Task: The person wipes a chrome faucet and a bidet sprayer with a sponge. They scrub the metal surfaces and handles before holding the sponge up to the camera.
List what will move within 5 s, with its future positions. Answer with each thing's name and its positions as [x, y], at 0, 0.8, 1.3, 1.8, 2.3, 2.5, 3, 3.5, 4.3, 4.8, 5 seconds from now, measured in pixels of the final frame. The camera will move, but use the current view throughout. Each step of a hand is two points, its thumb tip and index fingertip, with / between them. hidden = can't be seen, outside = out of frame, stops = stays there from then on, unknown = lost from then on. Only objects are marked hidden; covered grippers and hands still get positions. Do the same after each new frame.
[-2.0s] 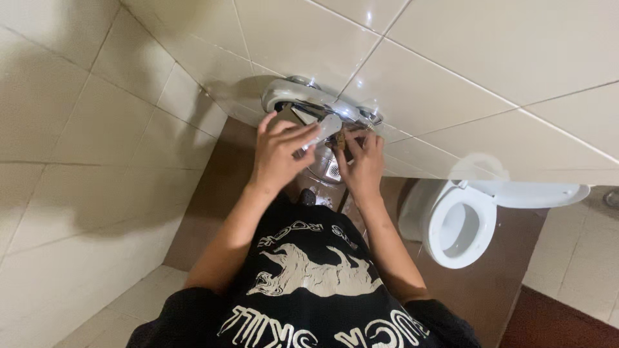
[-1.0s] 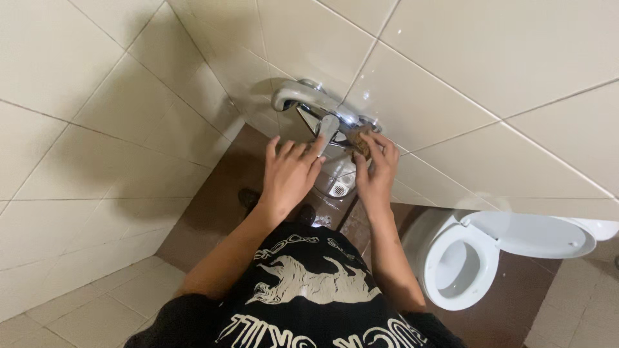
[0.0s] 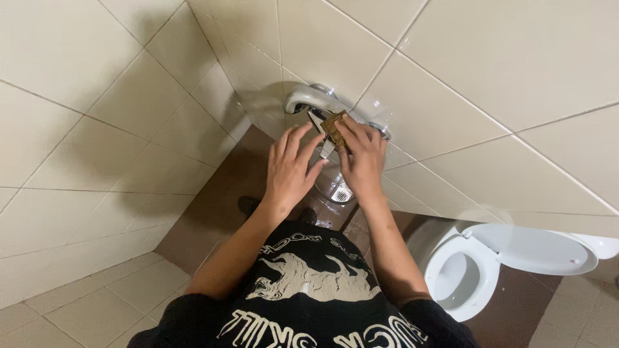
brown scouring sponge: [336, 128] [324, 133] [334, 127] [355, 144] [349, 150] [349, 150] [353, 148] [353, 154] [330, 124] [334, 136] [353, 155]
chrome faucet lever handle: [329, 144] [318, 140] [319, 134] [329, 131] [327, 130] [327, 130] [328, 127] [328, 132] [317, 126] [322, 146] [337, 157]
left hand: [324, 163]/[319, 136] [303, 145]/[311, 131] [307, 143]/[312, 131] [308, 144]/[312, 133] [308, 143]/[310, 130] [307, 141]/[310, 129] [307, 140]/[312, 127] [312, 150]/[313, 139] [311, 134]/[314, 120] [318, 151]/[315, 144] [325, 166]/[328, 154]
right hand: [339, 148]/[339, 124] [321, 153]/[324, 127] [328, 144]/[334, 120] [348, 149]/[352, 139] [346, 163]/[350, 142] [346, 164]/[349, 143] [347, 161]/[351, 144] [351, 152]/[357, 136] [328, 144]/[332, 120] [327, 159]/[336, 136] [344, 171]/[358, 152]

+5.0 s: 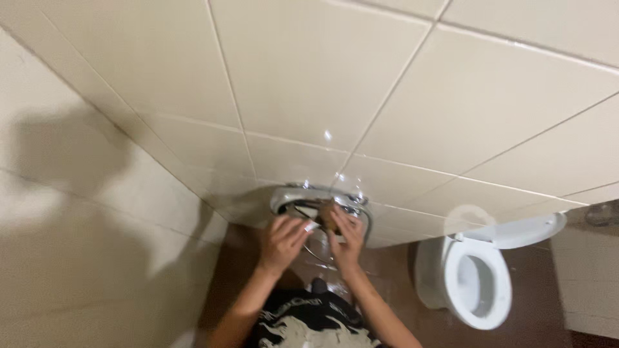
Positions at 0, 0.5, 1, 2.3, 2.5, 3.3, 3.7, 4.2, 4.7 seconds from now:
brown scouring sponge: [329, 215] [335, 227] [332, 214] [334, 218] [332, 219] [330, 226] [332, 225] [346, 239] [354, 235]
chrome faucet lever handle: [316, 222] [323, 223] [328, 221] [333, 212] [334, 211] [336, 213] [338, 209] [337, 215] [340, 215]
left hand: [308, 233]/[307, 223] [318, 245]/[320, 238] [319, 240]/[321, 232] [319, 242]/[326, 224] [319, 232]/[326, 220] [316, 260]/[324, 246] [317, 243]/[326, 229] [317, 250]/[331, 233] [324, 257]/[336, 230]
right hand: [327, 230]/[331, 211] [324, 239]/[338, 222] [331, 233]/[326, 221] [324, 243]/[333, 218] [323, 245]/[333, 218] [328, 243]/[328, 229] [341, 232]/[337, 219] [351, 246]/[346, 231] [365, 239]/[352, 229]

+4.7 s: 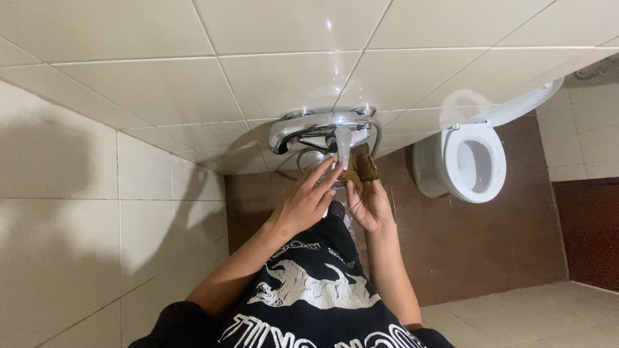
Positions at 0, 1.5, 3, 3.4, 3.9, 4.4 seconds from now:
brown scouring sponge: [361, 165] [364, 143] [360, 162] [326, 164] [322, 155] [327, 162]
left hand: [332, 193]/[342, 163] [345, 217]/[351, 167] [299, 181]/[294, 166] [299, 175]/[299, 161] [308, 165]/[309, 154] [313, 166]/[312, 157]
right hand: [374, 168]/[358, 159] [362, 147]/[368, 134] [371, 156]/[371, 155] [331, 162]/[334, 161] [323, 169]/[334, 144] [316, 183]/[324, 151]

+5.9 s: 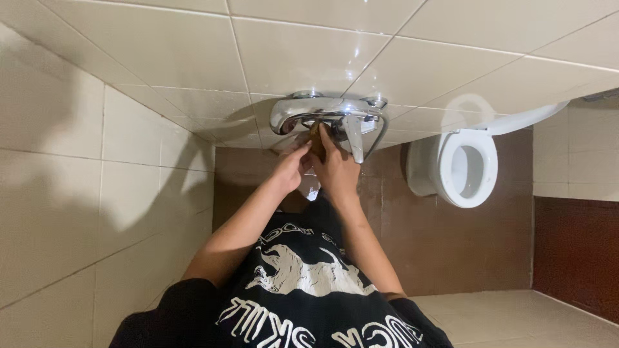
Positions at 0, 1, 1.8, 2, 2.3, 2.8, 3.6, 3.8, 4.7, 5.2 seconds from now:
brown scouring sponge: [318, 138] [322, 141] [292, 120] [267, 124] [276, 118] [266, 106] [262, 121] [272, 108] [257, 148] [291, 121]
chrome faucet lever handle: [354, 137] hidden [272, 142] [246, 141] [251, 131] [241, 128] [242, 148] [251, 138] stops
left hand: [308, 145]/[311, 137] [306, 156]/[301, 131] [281, 153]/[272, 106] [258, 147]/[249, 112] [248, 146]/[244, 126] [235, 139]/[233, 124] [263, 157]/[239, 128] [259, 158]/[231, 127] [251, 163]/[252, 147] [254, 157]/[255, 142]
right hand: [314, 154]/[324, 122] [331, 160]/[334, 128] [297, 141]/[297, 116] [280, 148]/[276, 117] [288, 139]/[284, 107] [279, 128]/[270, 98] [282, 140]/[266, 113] [287, 124]/[275, 102] [276, 165]/[261, 143] [293, 140]/[295, 114]

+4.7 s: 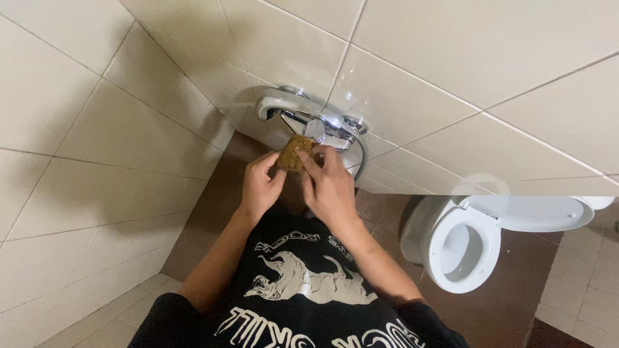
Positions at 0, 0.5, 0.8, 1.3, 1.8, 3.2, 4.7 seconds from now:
brown scouring sponge: [296, 154] [326, 141] [333, 147] [308, 151] [303, 149] [297, 139] [302, 159]
left hand: [282, 167]/[288, 153] [287, 163]/[292, 149] [301, 174]/[301, 164] [294, 152]/[301, 152] [295, 157]/[301, 152] [303, 155]/[293, 145] [300, 164]/[302, 161]
right hand: [307, 174]/[301, 151] [324, 158]/[331, 137] [319, 156]/[333, 143] [314, 168]/[320, 152] [314, 168]/[318, 158] [303, 160]/[307, 152] [309, 174]/[310, 158]

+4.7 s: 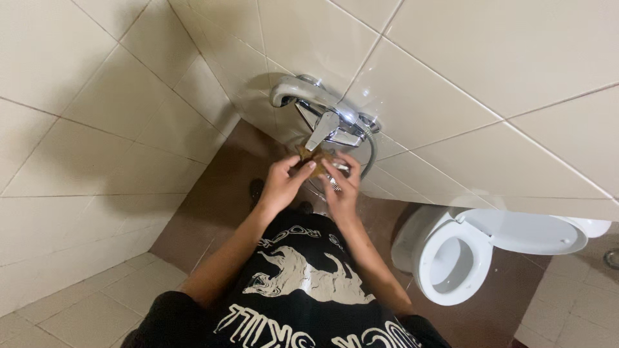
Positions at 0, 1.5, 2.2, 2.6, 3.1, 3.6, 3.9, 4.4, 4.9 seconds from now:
brown scouring sponge: [315, 159] [379, 157] [322, 153] [291, 147] [285, 147] [320, 149] [282, 144] [331, 150] [299, 141]
left hand: [313, 165]/[315, 161] [276, 153]/[279, 148] [268, 144]/[279, 154] [265, 138]/[280, 153] [263, 141]/[279, 149] [269, 137]/[281, 153] [265, 138]/[282, 152] [276, 137]/[287, 153] [276, 145]/[285, 146]
right hand: [321, 175]/[324, 160] [373, 164]/[386, 161] [273, 163]/[313, 138] [254, 170]/[276, 137] [267, 170]/[266, 143] [291, 163]/[306, 136] [260, 169]/[263, 143] [301, 163]/[314, 142] [281, 160]/[281, 140]

